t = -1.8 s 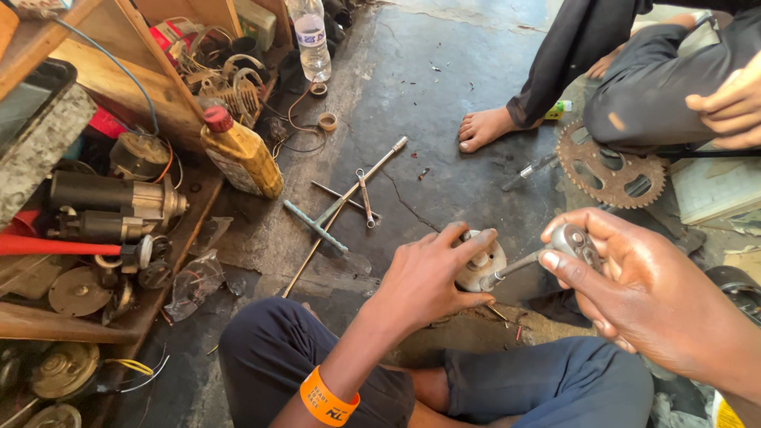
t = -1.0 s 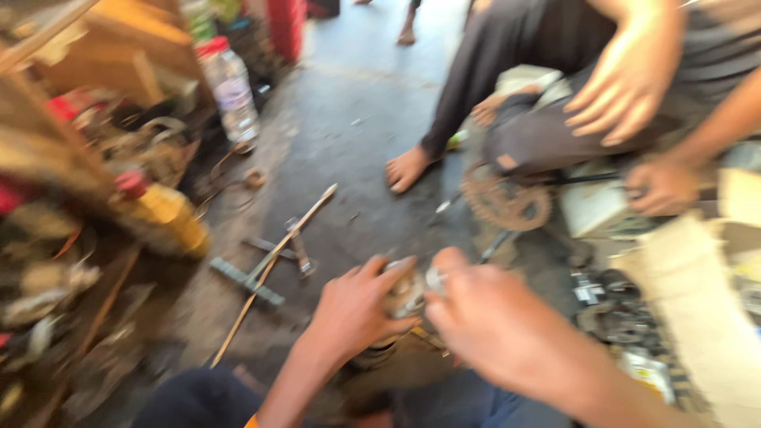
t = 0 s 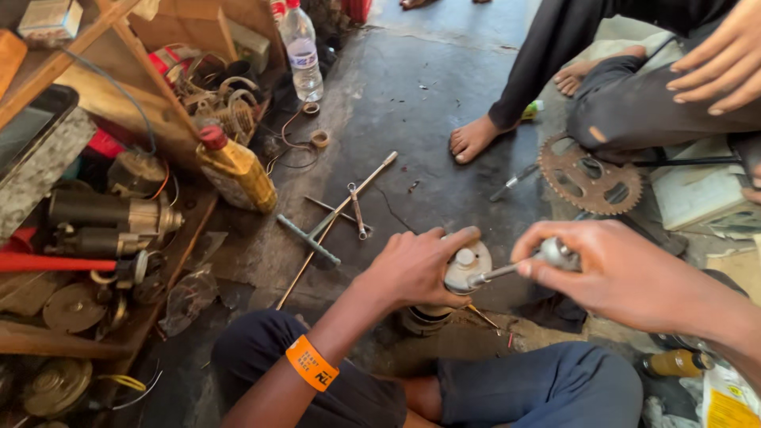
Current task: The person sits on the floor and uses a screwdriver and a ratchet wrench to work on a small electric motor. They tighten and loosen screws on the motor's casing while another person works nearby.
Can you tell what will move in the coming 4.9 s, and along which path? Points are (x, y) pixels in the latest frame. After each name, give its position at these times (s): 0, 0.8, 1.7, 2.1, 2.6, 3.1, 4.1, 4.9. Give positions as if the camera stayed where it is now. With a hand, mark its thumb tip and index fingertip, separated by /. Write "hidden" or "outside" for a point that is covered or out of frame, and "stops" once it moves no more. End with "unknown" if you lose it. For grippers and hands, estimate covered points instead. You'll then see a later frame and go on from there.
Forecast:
ratchet wrench with red and black handle and socket extension: (560, 253) (541, 225) (533, 234) (528, 239) (537, 244) (510, 268) (555, 244) (584, 262)
starter motor with round silver end cap: (461, 273) (461, 263) (466, 262) (469, 267) (470, 268) (472, 273) (475, 273) (479, 272)
left hand: (467, 308)/(475, 231) (476, 294)/(454, 222) (477, 293)/(455, 222) (479, 292)/(463, 228) (476, 298)/(469, 229) (476, 307)/(477, 237) (476, 306)/(484, 238) (475, 306)/(488, 235)
right hand: (522, 273)/(525, 268) (512, 241)/(526, 250) (507, 246)/(519, 250) (495, 243)/(520, 221) (502, 260)/(517, 238) (511, 286)/(517, 252) (532, 272)/(549, 259) (524, 257)/(558, 300)

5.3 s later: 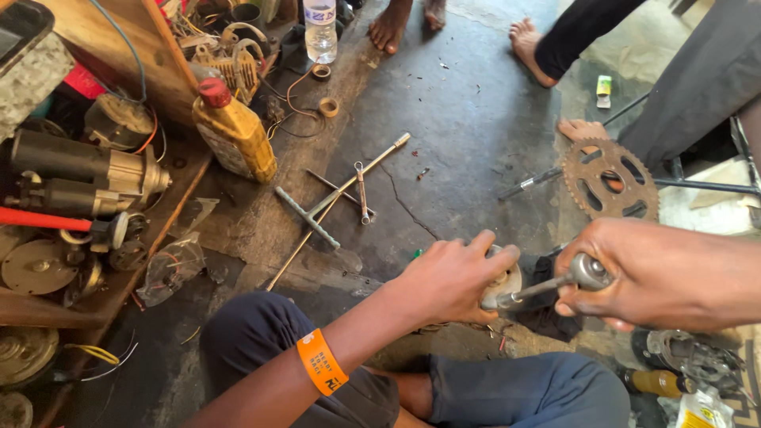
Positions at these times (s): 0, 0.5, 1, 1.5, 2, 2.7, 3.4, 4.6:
ratchet wrench with red and black handle and socket extension: (590, 272) (542, 303) (582, 306) (604, 302) (580, 277) (566, 288) (598, 289) (593, 271)
starter motor with round silver end cap: (498, 285) (496, 294) (499, 289) (497, 285) (493, 287) (495, 291) (490, 294) (483, 297)
left hand: (489, 323)/(514, 251) (486, 327)/(520, 262) (484, 322)/(520, 261) (486, 318)/(518, 258) (486, 321)/(519, 261) (487, 323)/(519, 262) (511, 331)/(533, 261) (469, 322)/(519, 265)
right hand: (560, 313)/(576, 309) (584, 306)/(563, 297) (565, 316)/(565, 300) (541, 276)/(570, 306) (603, 297)/(552, 289) (598, 301)/(564, 287) (596, 296)/(553, 272) (547, 295)/(550, 284)

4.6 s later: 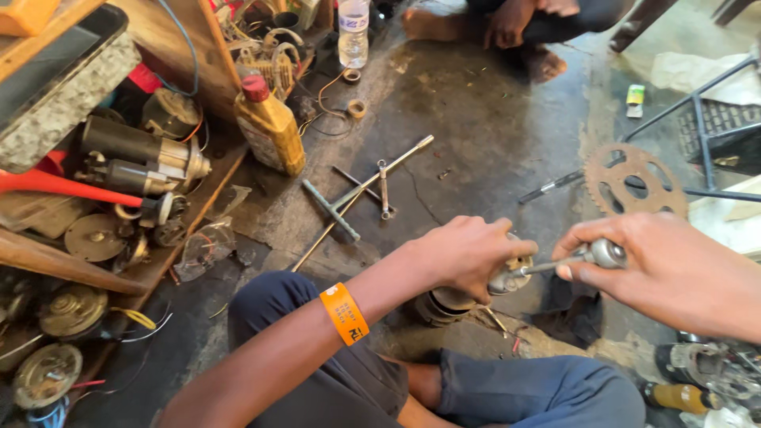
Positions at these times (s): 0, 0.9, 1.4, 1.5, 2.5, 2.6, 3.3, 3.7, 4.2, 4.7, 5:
ratchet wrench with red and black handle and socket extension: (606, 253) (595, 280) (605, 278) (604, 274) (607, 304) (605, 301) (604, 318) (609, 297) (598, 294) (609, 302) (608, 291)
starter motor with round silver end cap: (497, 276) (501, 275) (505, 283) (483, 252) stops
left hand: (483, 304)/(535, 251) (486, 309)/(531, 241) (515, 299)/(544, 270) (528, 301)/(551, 275) (547, 295)/(555, 272) (545, 292)/(559, 276) (551, 295)/(564, 278) (574, 279)/(565, 261) (546, 297)/(555, 282) (547, 292)/(557, 276) (552, 289)/(537, 268)
right hand: (559, 275)/(564, 267) (559, 295)/(566, 288) (569, 293)/(582, 296) (568, 289)/(578, 293) (600, 307)/(591, 280) (595, 306)/(585, 278) (602, 317)/(594, 297) (594, 305)/(580, 274) (559, 304)/(558, 273) (562, 301)/(558, 259) (565, 290)/(566, 252)

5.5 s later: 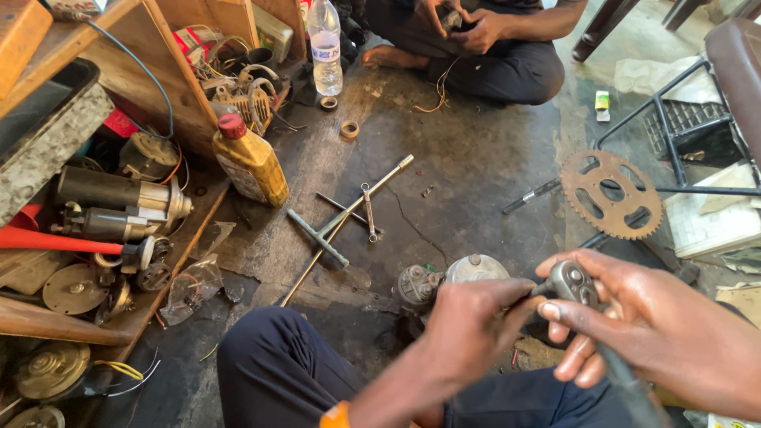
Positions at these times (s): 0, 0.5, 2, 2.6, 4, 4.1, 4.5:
ratchet wrench with red and black handle and socket extension: (589, 311) (586, 325) (551, 266) (594, 272) (467, 261) (543, 275) (561, 318)
left hand: (536, 309)/(538, 295) (530, 314)/(542, 295) (527, 318)/(542, 269) (547, 321)/(559, 293) (543, 316)/(544, 296) (533, 313)/(537, 293) (529, 310)/(534, 288)
right hand: (550, 310)/(543, 282) (563, 334)/(557, 280) (484, 383)/(489, 344) (655, 260)/(640, 231) (446, 282)/(452, 246) (443, 356)/(453, 319) (599, 406)/(610, 355)

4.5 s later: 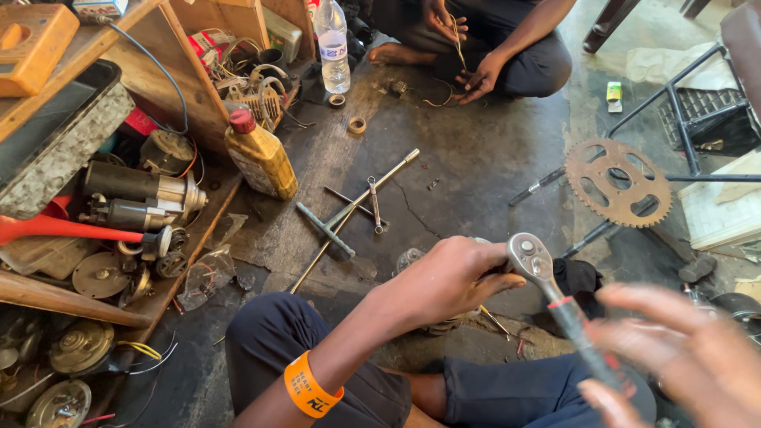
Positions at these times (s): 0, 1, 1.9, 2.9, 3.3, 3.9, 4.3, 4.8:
ratchet wrench with red and black handle and socket extension: (554, 294) (539, 291) (515, 271) (521, 289) (540, 236) (546, 288) (524, 228) (516, 284)
left hand: (521, 286)/(527, 265) (522, 286)/(521, 264) (502, 287)/(508, 269) (501, 291)/(488, 280) (512, 294)/(516, 278) (509, 288)/(501, 276) (510, 292)/(502, 275) (500, 286)/(494, 280)
right hand: (591, 378)/(602, 329) (550, 388)/(555, 348) (519, 356)/(525, 314) (537, 349)/(540, 307) (568, 187)/(551, 169) (575, 347)/(587, 290) (523, 174)/(510, 155) (542, 358)/(535, 324)

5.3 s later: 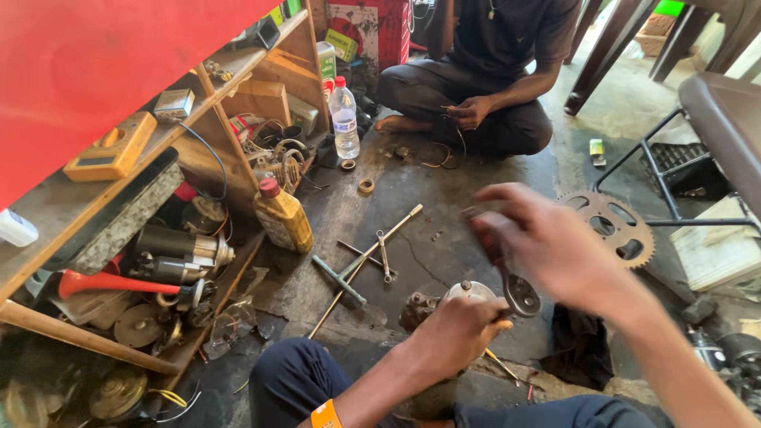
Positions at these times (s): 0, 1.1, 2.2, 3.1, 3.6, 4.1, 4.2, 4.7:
ratchet wrench with red and black handle and socket extension: (509, 273) (436, 284) (520, 274) (527, 319) (521, 255) (535, 321) (560, 309) (494, 277)
left hand: (506, 324)/(506, 310) (505, 323)/(500, 309) (503, 314)/(509, 294) (513, 305)/(513, 288) (515, 308)/(515, 289) (513, 315)/(513, 293) (515, 314)/(516, 292) (524, 322)/(522, 301)
right hand: (488, 230)/(483, 207) (432, 306)/(425, 273) (541, 278)/(517, 261) (544, 322)/(519, 307) (539, 250)/(528, 214) (511, 333)/(515, 290) (552, 321)/(559, 258) (496, 259)/(487, 215)

